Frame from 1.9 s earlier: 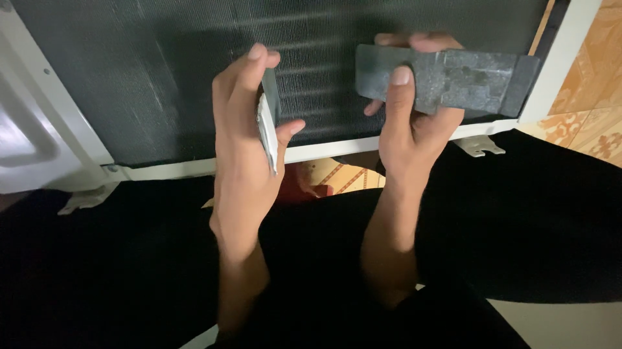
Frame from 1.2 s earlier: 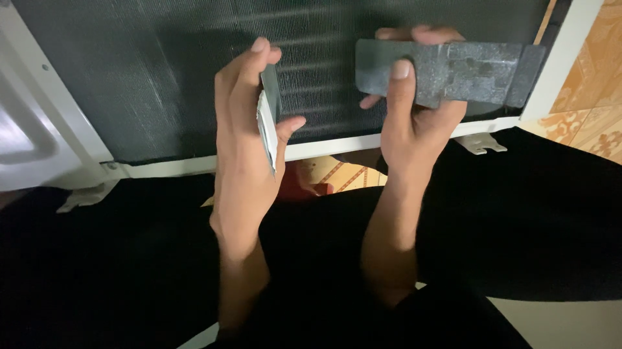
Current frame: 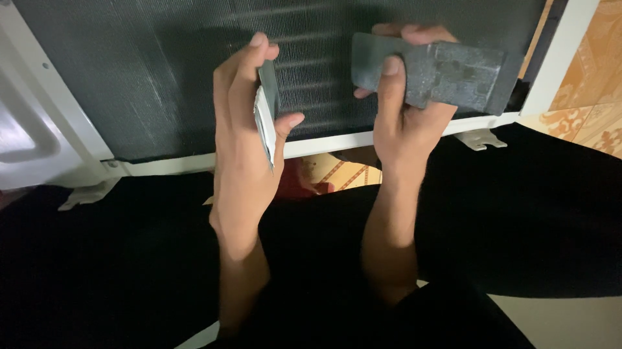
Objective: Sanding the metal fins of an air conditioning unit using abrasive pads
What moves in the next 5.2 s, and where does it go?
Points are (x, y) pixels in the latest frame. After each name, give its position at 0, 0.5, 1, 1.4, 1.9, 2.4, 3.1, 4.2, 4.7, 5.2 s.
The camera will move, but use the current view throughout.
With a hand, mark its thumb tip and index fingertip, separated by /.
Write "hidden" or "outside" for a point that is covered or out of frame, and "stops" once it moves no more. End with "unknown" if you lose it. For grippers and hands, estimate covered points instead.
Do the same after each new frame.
thin metal plate with white label: (266, 112) (266, 112) (266, 112) (265, 112) (297, 130) (273, 117) (281, 114) (290, 123) (303, 120) (316, 109)
dark gray rectangular metal plate: (434, 74) (453, 71) (442, 69) (442, 66) (431, 92) (422, 87) (423, 89) (469, 104) (446, 90) (447, 90)
left hand: (309, 115)/(262, 42) (308, 112)/(259, 43) (308, 111)/(261, 40) (307, 112)/(260, 42) (305, 114)/(286, 56) (311, 101)/(267, 45) (320, 106)/(277, 47) (329, 106)/(291, 45) (326, 99)/(293, 46) (326, 105)/(303, 44)
right hand: (390, 59)/(412, 34) (406, 53)/(431, 29) (394, 57)/(421, 29) (390, 56)/(415, 27) (385, 69)/(392, 44) (380, 66)/(371, 40) (381, 66)/(373, 51) (409, 67)/(402, 57) (397, 74)/(391, 58) (403, 64)/(398, 44)

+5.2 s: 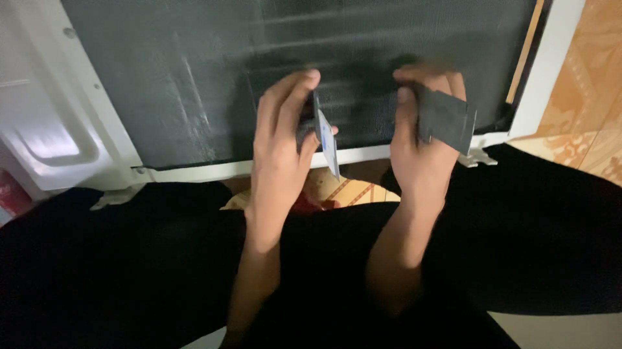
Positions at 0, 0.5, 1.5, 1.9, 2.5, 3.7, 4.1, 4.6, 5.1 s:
thin metal plate with white label: (325, 133) (336, 136) (328, 124) (333, 132) (324, 131) (325, 132) (337, 130) (331, 129) (337, 128)
dark gray rectangular metal plate: (443, 118) (455, 111) (446, 111) (441, 118) (468, 127) (469, 132) (466, 131) (456, 129) (415, 130)
left hand: (334, 129)/(314, 77) (328, 133)/(322, 79) (324, 126)/(320, 66) (325, 124)/(330, 87) (341, 131)/(327, 86) (331, 127)/(324, 84) (324, 131)/(335, 79) (340, 125)/(326, 70) (349, 128)/(323, 73)
right hand: (403, 95)/(398, 78) (414, 92)/(405, 77) (405, 98)/(401, 83) (393, 112)/(399, 96) (458, 113)/(445, 100) (452, 125)/(451, 107) (436, 121)/(439, 100) (422, 115)/(421, 101) (379, 118)/(375, 97)

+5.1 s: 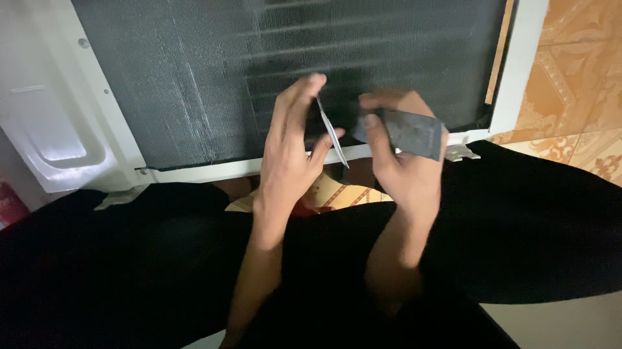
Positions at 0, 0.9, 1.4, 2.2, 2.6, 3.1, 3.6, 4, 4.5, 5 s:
thin metal plate with white label: (331, 133) (327, 131) (322, 134) (330, 138) (328, 140) (320, 139) (333, 129) (314, 132) (310, 134) (308, 124)
dark gray rectangular metal plate: (403, 132) (368, 131) (387, 136) (365, 129) (363, 133) (356, 131) (353, 133) (358, 134) (350, 141) (328, 136)
left hand: (343, 133)/(317, 82) (343, 145)/(321, 72) (327, 134)/(332, 97) (320, 145)/(337, 93) (318, 145)/(334, 94) (315, 143)/(329, 95) (312, 143)/(331, 84) (308, 137)/(312, 82) (304, 140)/(312, 85) (299, 133)/(309, 80)
right hand: (369, 122)/(365, 103) (344, 119)/(339, 104) (343, 126)/(342, 112) (331, 121)/(331, 106) (330, 127)/(328, 113) (327, 131)/(324, 107) (326, 141)/(324, 104) (325, 139)/(326, 116) (318, 144)/(316, 124) (313, 147)/(305, 105)

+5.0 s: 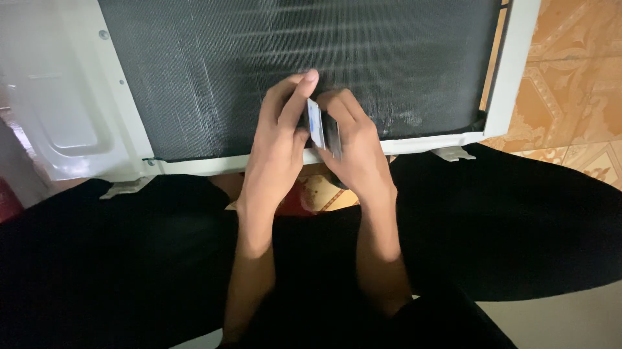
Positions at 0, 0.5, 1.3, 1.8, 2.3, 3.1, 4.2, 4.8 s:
thin metal plate with white label: (314, 122) (300, 122) (292, 121) (290, 122) (281, 115) (269, 121) (259, 106) (253, 110)
dark gray rectangular metal plate: (332, 135) (334, 138) (324, 136) (317, 138) (312, 134) (308, 140) (310, 141) (302, 140)
left hand: (304, 131)/(317, 79) (293, 133)/(299, 73) (289, 126)/(290, 72) (290, 122)/(292, 73) (281, 120)/(281, 68) (275, 124)/(274, 71) (276, 114)/(249, 68) (272, 120)/(240, 65)
right hand: (317, 145)/(311, 104) (310, 140)/(308, 117) (303, 146)/(298, 116) (301, 147)/(298, 116) (293, 144)/(290, 114) (287, 153)/(295, 118) (276, 157)/(285, 124) (278, 151)/(278, 115)

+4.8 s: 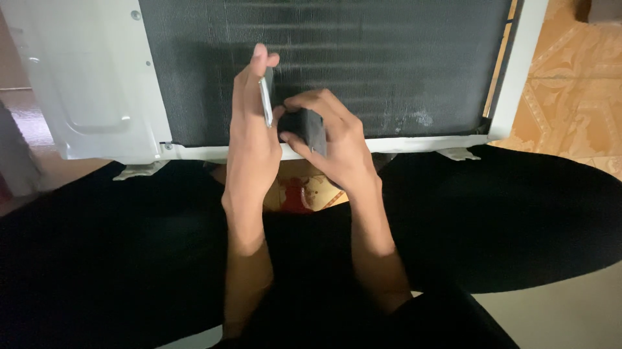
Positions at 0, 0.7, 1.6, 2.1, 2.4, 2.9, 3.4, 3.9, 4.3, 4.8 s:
thin metal plate with white label: (266, 96) (262, 94) (261, 91) (264, 88) (256, 92) (255, 86) (240, 84) (232, 83) (225, 85) (219, 88)
dark gray rectangular metal plate: (311, 130) (308, 132) (301, 128) (300, 129) (305, 135) (291, 130) (288, 130) (282, 131) stops
left hand: (283, 110)/(259, 50) (274, 112)/(259, 48) (270, 108)/(248, 47) (270, 105)/(259, 47) (269, 108)/(251, 48) (269, 107)/(252, 46) (261, 107)/(253, 51) (253, 104)/(227, 41) (248, 100)/(223, 44) (242, 99)/(214, 41)
right hand: (286, 140)/(289, 104) (278, 143)/(284, 107) (277, 143)/(281, 99) (276, 145)/(281, 93) (274, 146)/(282, 108) (274, 148)/(277, 103) (272, 149)/(273, 102) (266, 152)/(267, 104) (258, 152)/(263, 104) (255, 154)/(258, 104)

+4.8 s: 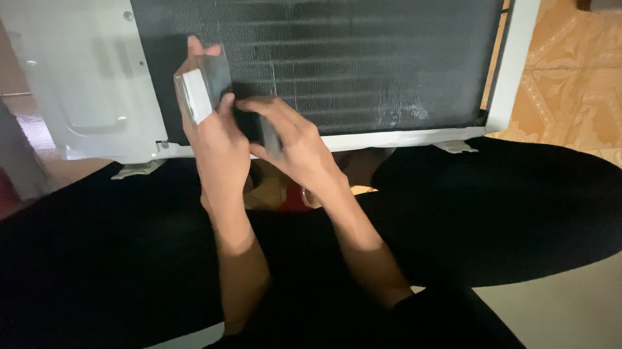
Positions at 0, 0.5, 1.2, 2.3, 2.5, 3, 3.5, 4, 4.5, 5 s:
thin metal plate with white label: (204, 89) (205, 87) (216, 92) (239, 95) (241, 96) (247, 103) (243, 109) (247, 105) (246, 106) (229, 109)
dark gray rectangular metal plate: (268, 135) (268, 133) (345, 95) (359, 94) (358, 95) (366, 96) (379, 94) (370, 91) stops
left hand: (229, 100)/(196, 43) (230, 101)/(202, 44) (233, 88)/(215, 49) (260, 102)/(248, 62) (260, 99)/(249, 62) (266, 105)/(250, 60) (266, 102)/(257, 70) (267, 104)/(255, 66) (273, 102)/(256, 67) (265, 100)/(245, 68)
right hand: (245, 155)/(244, 104) (246, 155)/(241, 104) (321, 91)/(319, 72) (335, 86)/(328, 75) (334, 86)/(326, 75) (335, 84)/(330, 70) stops

